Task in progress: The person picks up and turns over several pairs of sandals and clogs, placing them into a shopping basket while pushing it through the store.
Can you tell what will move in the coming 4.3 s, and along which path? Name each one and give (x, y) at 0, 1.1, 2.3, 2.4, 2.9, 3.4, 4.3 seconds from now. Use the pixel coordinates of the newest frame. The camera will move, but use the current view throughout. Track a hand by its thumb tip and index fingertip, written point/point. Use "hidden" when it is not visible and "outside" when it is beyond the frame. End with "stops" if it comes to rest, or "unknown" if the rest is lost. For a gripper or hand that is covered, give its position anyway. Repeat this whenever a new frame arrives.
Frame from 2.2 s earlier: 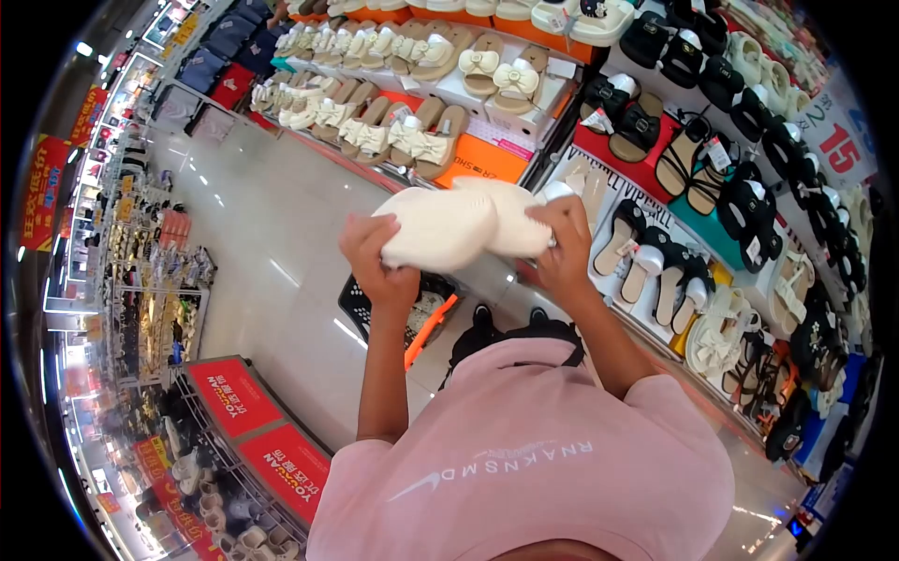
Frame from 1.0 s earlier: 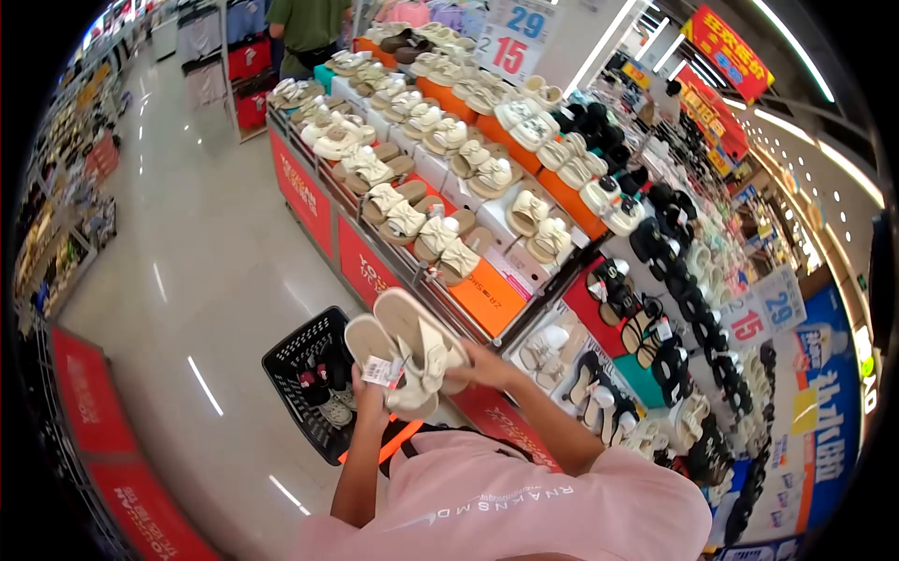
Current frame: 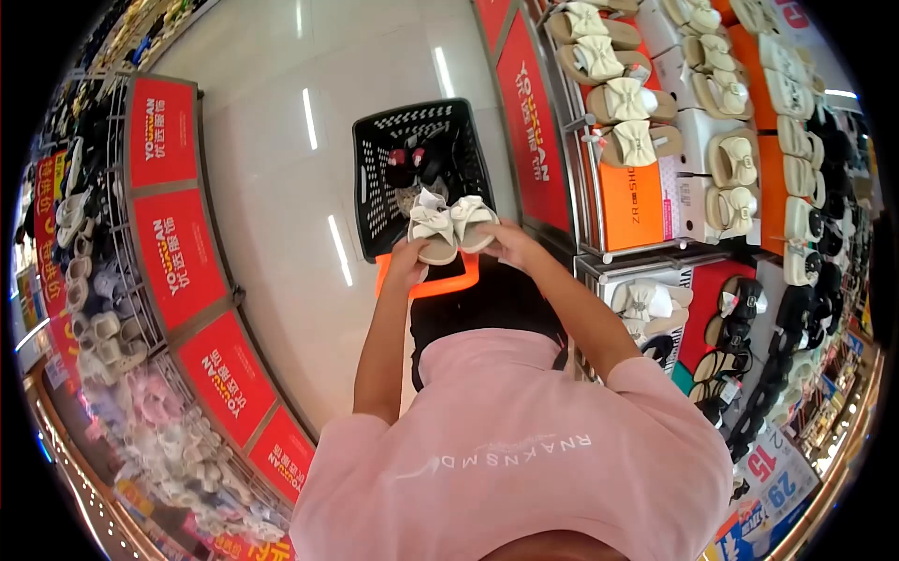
pair of cream bow sandals: (449, 227) (401, 201) (353, 190) (351, 187) (342, 198) (338, 267) (353, 338)
black shopping basket with orange handle: (419, 175) (416, 174) (346, 160) (335, 165) (322, 215) (337, 278) (364, 361)
left hand: (426, 237)/(427, 229) (410, 290)/(403, 282) (436, 198)/(430, 200) (433, 175)/(425, 178) (369, 127)/(378, 137) (307, 177)/(321, 179) (320, 306)/(339, 298)
right hand: (477, 227)/(475, 221) (435, 279)/(445, 277) (418, 157)/(426, 150) (399, 137)/(405, 130) (304, 125)/(304, 123) (268, 206)/(273, 205) (313, 338)/(310, 330)

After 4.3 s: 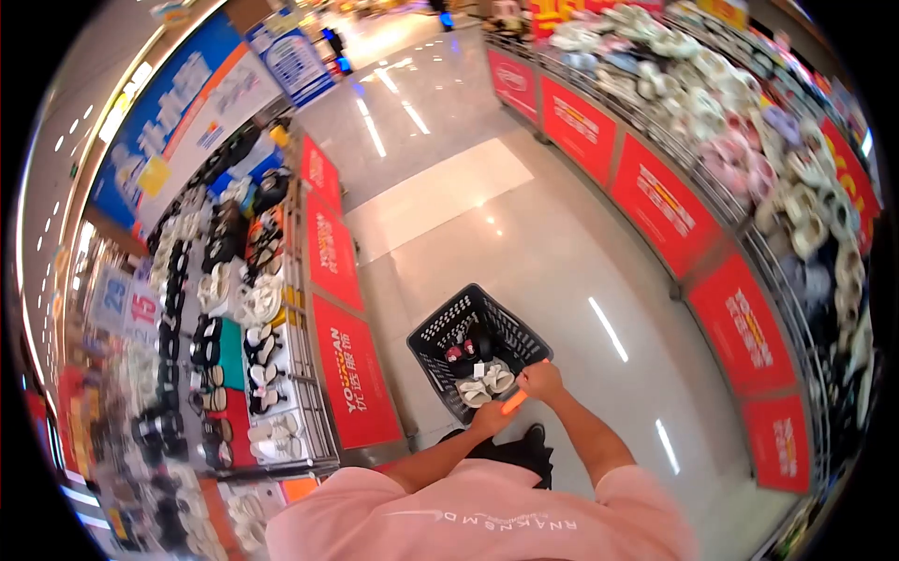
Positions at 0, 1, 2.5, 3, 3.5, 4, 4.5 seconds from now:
pair of cream bow sandals: (485, 384) (384, 299) (338, 219) (338, 197) (326, 186) hidden hidden
black shopping basket with orange handle: (479, 351) (403, 277) (365, 206) (365, 191) (342, 190) stops
left hand: (519, 410)/(505, 415) (419, 305)/(416, 307) (356, 214)/(356, 212) (352, 196)/(352, 195) (265, 211)/(261, 216) (219, 237)/(213, 246) (219, 240)/(211, 245)
right hand: (521, 378)/(529, 381) (428, 278)/(436, 280) (369, 197)/(378, 202) (368, 181)/(374, 185) (323, 173)/(326, 173) (226, 213)/(223, 212) (226, 227)/(224, 223)

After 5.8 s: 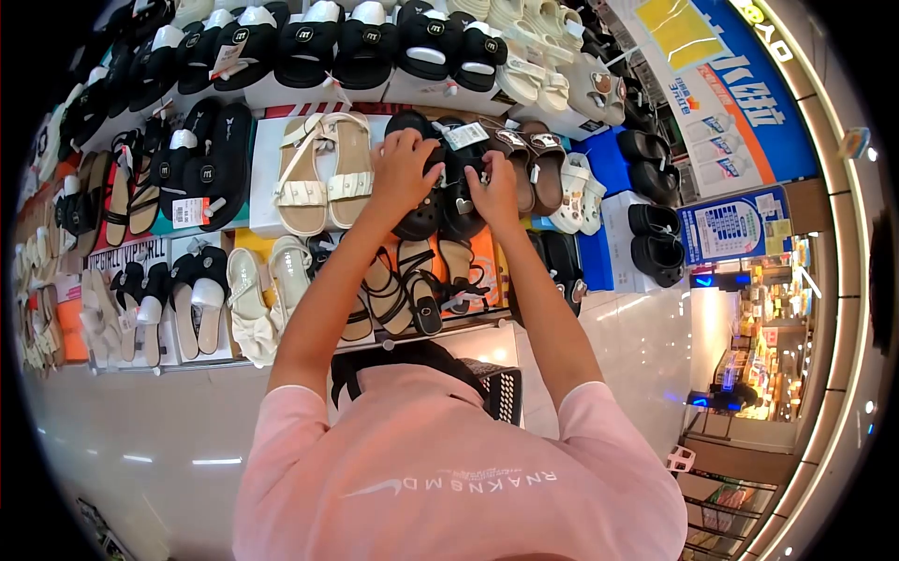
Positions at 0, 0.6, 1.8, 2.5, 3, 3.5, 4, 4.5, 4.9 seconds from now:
pair of black clogs with flower charms: (438, 177) (438, 177) (438, 176) (444, 195) (441, 204) (456, 284) (500, 368) (538, 480) (541, 521)
left hand: (439, 166)/(435, 145) (428, 151)/(422, 147) (403, 227)/(406, 227) (393, 225)/(399, 231) (394, 227)/(391, 225) (370, 300)/(387, 269) (476, 342)/(471, 341) (559, 464)/(576, 440) (569, 510)/(568, 484)
right hand: (468, 171)/(485, 158) (471, 157)/(477, 156) (487, 201)/(477, 211) (503, 219)/(479, 234) (498, 215)/(473, 216) (499, 357)/(495, 290) (505, 409)/(504, 392) (559, 491)/(571, 474) (568, 555)/(583, 537)

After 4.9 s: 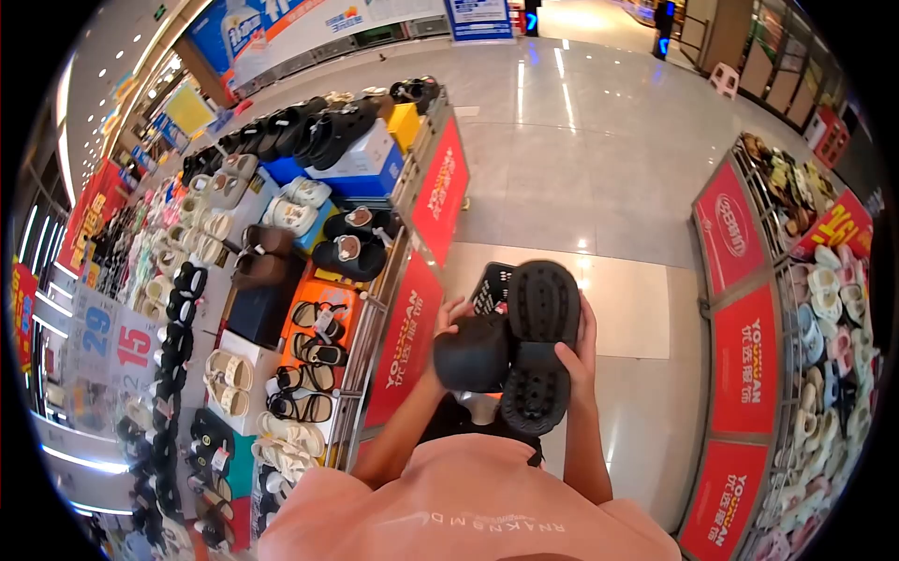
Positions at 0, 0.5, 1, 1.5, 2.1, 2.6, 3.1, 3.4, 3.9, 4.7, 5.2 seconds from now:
pair of cream bow sandals: hidden hidden hidden hidden hidden hidden (494, 335) (485, 328) (488, 310) (541, 232) (521, 171)
black shopping basket with orange handle: (494, 297) (494, 297) (494, 297) (494, 297) (494, 297) (494, 297) (494, 297) (508, 310) (512, 287) (549, 215) (537, 157)
pair of black clogs with flower charms: (511, 348) (524, 308) (479, 295) (468, 286) (526, 330) (520, 337) (525, 327) (523, 320) (519, 296) (558, 220) (544, 167)
left hand: (452, 322)/(464, 298) (430, 316)/(427, 224) (378, 273)/(391, 211) (385, 246)/(407, 174) (516, 281)/(516, 281) (504, 320)/(497, 320) (497, 365)/(492, 357) (483, 384)/(471, 383) (500, 340)/(484, 343) (533, 248)/(524, 252) (542, 179)/(529, 187)
right hand: (560, 342)/(582, 293) (598, 347)/(569, 295) (537, 328)/(520, 298) (508, 334)/(514, 312) (548, 329)/(530, 334) (537, 338)/(546, 346) (514, 361)/(521, 360) (493, 397)/(500, 390) (512, 343)/(518, 351) (541, 247)/(547, 255) (548, 182)/(553, 190)

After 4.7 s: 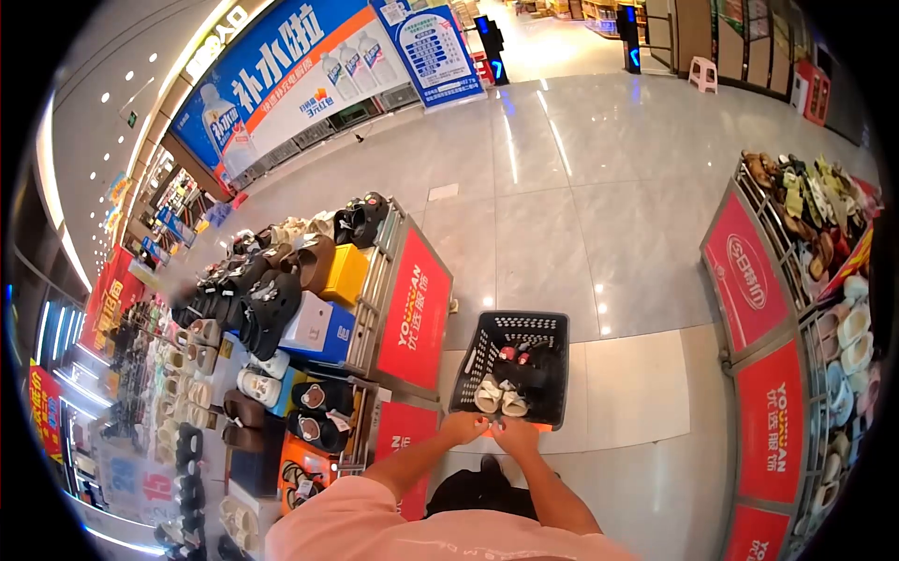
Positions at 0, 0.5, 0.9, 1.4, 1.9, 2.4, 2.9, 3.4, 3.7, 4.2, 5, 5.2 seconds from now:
pair of cream bow sandals: (500, 398) (484, 321) (487, 280) (501, 237) (486, 216) (462, 200) (441, 185) (414, 187) (395, 198) (370, 206) (350, 214) (354, 219)
black shopping basket with orange handle: (513, 367) (510, 297) (507, 260) (509, 225) (490, 202) (463, 184) (432, 177) (402, 180) (381, 188) (357, 195) (336, 203) (332, 216)
pair of black clogs with flower charms: (524, 373) (506, 296) (501, 251) (515, 206) (489, 183) (458, 170) (429, 155) (397, 158) (375, 172) (349, 182) (327, 186) (321, 188)
left hand: (489, 424)/(483, 421) (499, 328)/(487, 336) (502, 278)/(491, 288) (503, 231)/(496, 241) (498, 196)/(493, 206) (481, 166)/(476, 174) (454, 155)/(451, 161) (422, 154)/(418, 160) (400, 156)/(398, 163) (370, 163)/(368, 170) (320, 187)/(316, 195) (298, 209)/(295, 216)
right hand: (496, 424)/(505, 429) (507, 329)/(516, 335) (512, 277)/(519, 283) (513, 227)/(520, 232) (505, 194)/(512, 197) (486, 167)/(493, 169) (450, 147)/(455, 148) (415, 147)/(420, 148) (398, 155)/(402, 155) (370, 163)/(375, 163) (340, 172)/(344, 171) (317, 187)/(319, 187)

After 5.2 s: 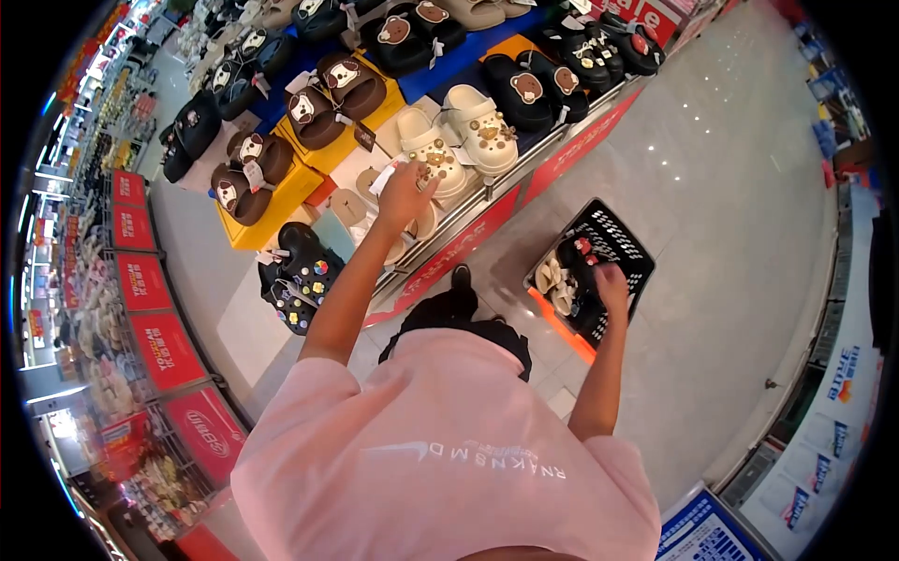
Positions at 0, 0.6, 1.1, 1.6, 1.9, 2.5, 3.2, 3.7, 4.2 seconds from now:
pair of cream clogs with bear charms: (457, 143) (457, 143) (457, 143) (457, 143) (457, 143) (457, 143) (447, 140) (446, 134) (441, 111)
left hand: (439, 185)/(425, 172) (426, 167)/(413, 154) (433, 161)/(421, 153) (430, 134)/(422, 125) (424, 113)/(419, 112) (436, 120)/(432, 141) (416, 129)/(393, 135) (417, 114)/(394, 122) (390, 124)/(353, 104)
right hand: (596, 267)/(600, 271) (494, 135)/(500, 128) (482, 139)/(492, 126) (472, 110)/(472, 97) (467, 100)/(466, 89) (473, 118)/(471, 112) (453, 126)/(465, 111) (456, 133)/(478, 107) (470, 166)/(497, 108)

